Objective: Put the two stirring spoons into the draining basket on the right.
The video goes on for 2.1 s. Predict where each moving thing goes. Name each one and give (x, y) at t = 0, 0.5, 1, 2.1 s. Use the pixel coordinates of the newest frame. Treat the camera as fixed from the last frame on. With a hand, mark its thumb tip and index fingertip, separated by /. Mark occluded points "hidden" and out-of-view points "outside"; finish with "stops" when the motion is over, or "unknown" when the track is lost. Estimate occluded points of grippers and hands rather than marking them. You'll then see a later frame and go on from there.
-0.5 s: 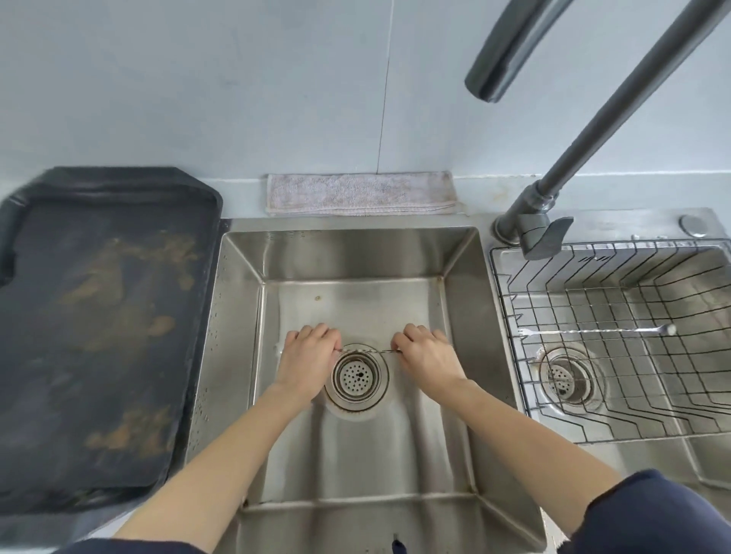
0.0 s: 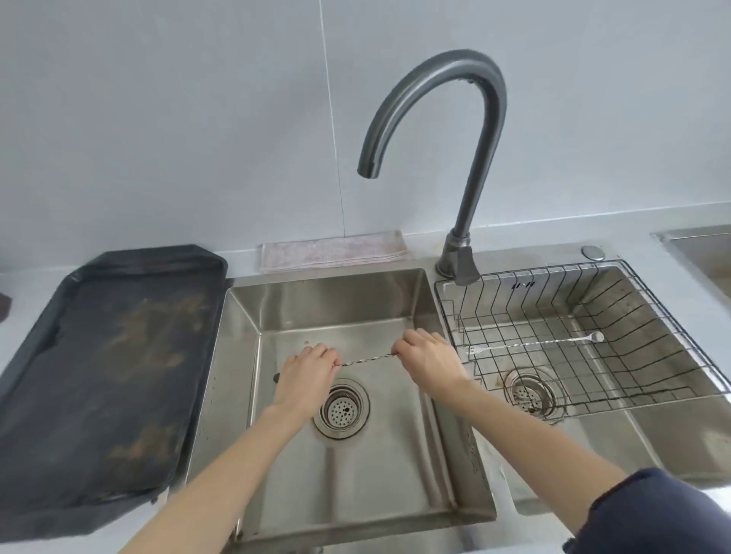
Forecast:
long twisted metal stirring spoon: (365, 360) (453, 363) (550, 354) (550, 366)
left hand: (339, 356)/(340, 352) (427, 358)/(423, 353) (519, 353)/(514, 349) (518, 368)/(516, 367)
right hand: (412, 371)/(401, 359) (506, 358)/(495, 352) (617, 377)/(604, 363) (586, 360)/(575, 359)

